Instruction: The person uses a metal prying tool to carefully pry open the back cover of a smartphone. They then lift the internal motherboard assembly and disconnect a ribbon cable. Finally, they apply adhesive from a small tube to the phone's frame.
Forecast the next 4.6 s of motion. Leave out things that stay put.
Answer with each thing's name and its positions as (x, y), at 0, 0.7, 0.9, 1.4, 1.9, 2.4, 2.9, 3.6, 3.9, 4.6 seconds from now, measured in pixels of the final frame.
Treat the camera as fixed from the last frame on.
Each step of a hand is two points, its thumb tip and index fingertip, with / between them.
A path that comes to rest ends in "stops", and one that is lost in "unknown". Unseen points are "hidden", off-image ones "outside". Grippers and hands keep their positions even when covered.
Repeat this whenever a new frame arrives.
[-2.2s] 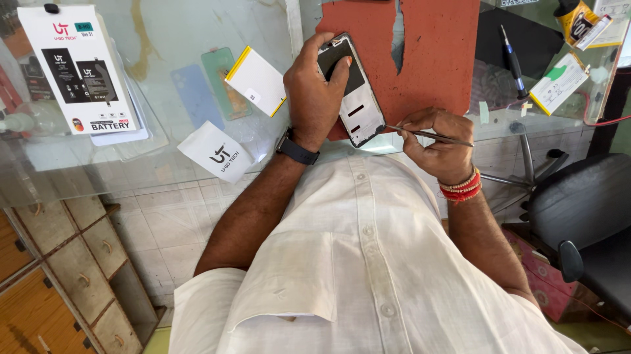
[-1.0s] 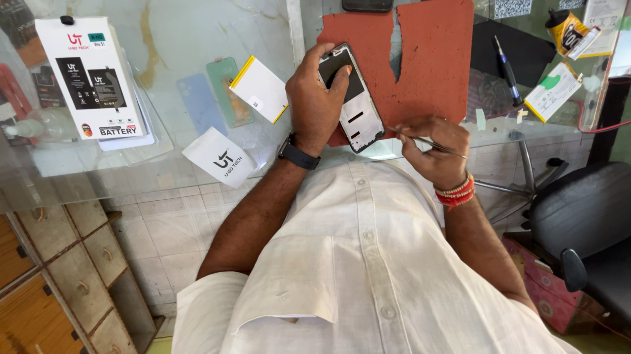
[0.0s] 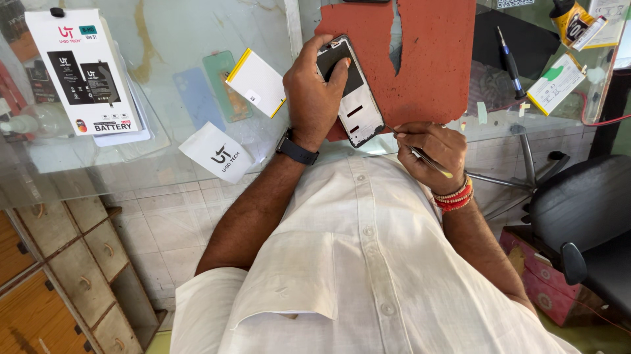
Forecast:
opened smartphone frame: (351, 90) (350, 90) (351, 91) (352, 91) (353, 90) (352, 91) (353, 91) (351, 90) (352, 90) (358, 104)
thin metal prying tool: (422, 155) (418, 151) (419, 151) (417, 156) (412, 158) (411, 154) (410, 155) (399, 126) (394, 109) (394, 122)
left hand: (346, 61)/(330, 38) (346, 60)/(330, 38) (347, 60)/(331, 37) (346, 60)/(330, 37) (347, 60)/(331, 37) (347, 61)/(331, 39) (348, 60)/(330, 37) (349, 60)/(334, 36) (348, 58)/(333, 33) (358, 73)/(346, 52)
right hand: (399, 137)/(404, 140) (400, 133)/(402, 136) (400, 134)/(405, 136) (398, 137)/(404, 138) (397, 135)/(403, 138) (397, 134)/(401, 137) (396, 133)/(400, 138) (383, 102)/(387, 106) (375, 87)/(380, 90) (382, 98)/(386, 100)

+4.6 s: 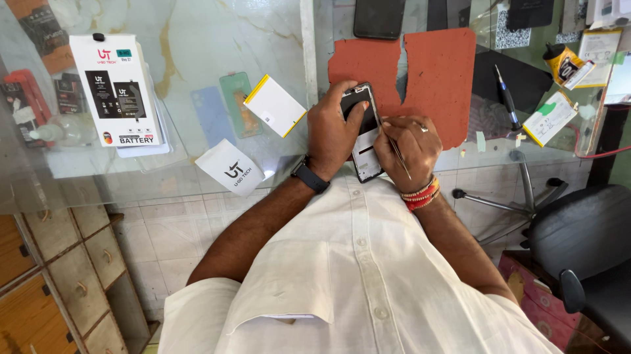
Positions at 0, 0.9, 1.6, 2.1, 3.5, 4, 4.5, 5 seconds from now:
thin metal prying tool: (395, 150) (395, 163) (391, 159) (393, 161) (385, 133) (389, 139) (391, 136) (388, 121)
right hand: (386, 128)/(389, 131) (382, 139)/(388, 144) (380, 132)/(385, 138) (384, 134)/(386, 138) (375, 112)/(379, 116) (377, 115)/(380, 120) (378, 110)/(381, 115) (373, 98)/(378, 102)

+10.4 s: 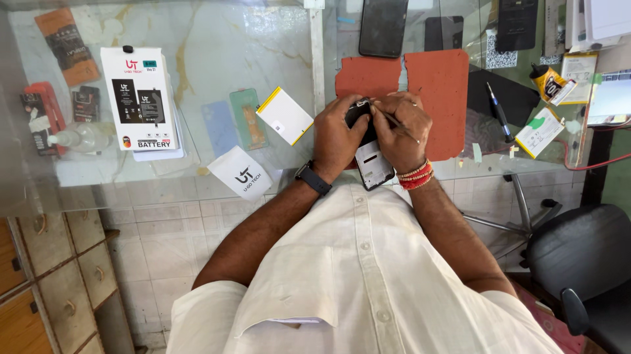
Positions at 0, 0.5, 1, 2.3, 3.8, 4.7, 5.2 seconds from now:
thin metal prying tool: (395, 122) (395, 123) (407, 145) (406, 137) (406, 103) (399, 110) (395, 92)
right hand: (376, 105)/(378, 104) (377, 106)/(380, 109) (386, 130)/(391, 132) (383, 124)/(388, 127) (376, 98)/(379, 97) (371, 103)/(375, 100) (386, 90)/(379, 80)

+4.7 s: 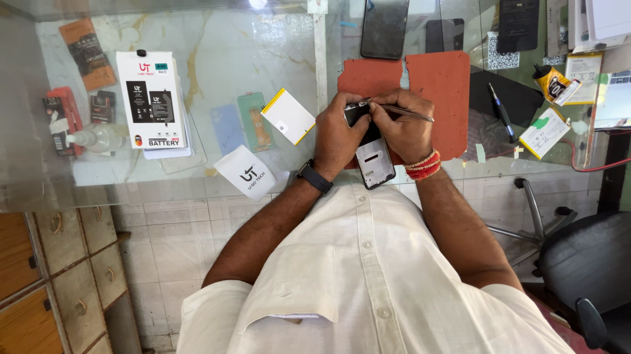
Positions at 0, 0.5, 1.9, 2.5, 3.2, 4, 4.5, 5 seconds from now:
thin metal prying tool: (401, 111) (396, 93) (408, 90) (407, 114) stops
right hand: (374, 105)/(377, 102) (388, 91)/(381, 81) (399, 93)/(404, 101) (383, 108)/(383, 102) (384, 111)/(380, 105) (383, 107)/(383, 102) (380, 108)/(380, 103) (384, 105)/(384, 103)

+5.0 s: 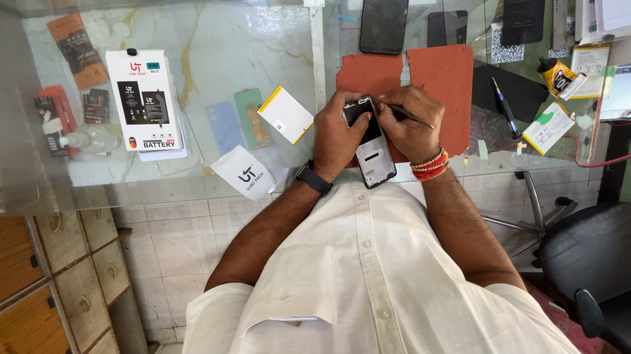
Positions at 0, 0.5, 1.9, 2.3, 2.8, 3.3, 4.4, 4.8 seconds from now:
opened smartphone frame: (370, 142) (370, 141) (371, 140) (370, 141) (370, 143) (369, 142) (380, 124) (457, 293)
thin metal prying tool: (406, 114) (412, 130) (420, 153) (406, 115) (422, 169) (442, 143) (405, 182) (481, 147)
left hand: (369, 115)/(358, 97) (369, 114)/(357, 97) (370, 111)/(359, 95) (369, 114)/(357, 96) (368, 114)/(358, 97) (369, 112)/(359, 94) (377, 79)/(382, 61) (427, 307)/(451, 348)
right hand: (384, 102)/(383, 100) (390, 118)/(391, 117) (396, 141)/(398, 141) (385, 107)/(384, 102) (401, 160)/(401, 157) (416, 135)/(414, 131) (411, 161)/(391, 140) (460, 128)/(472, 141)

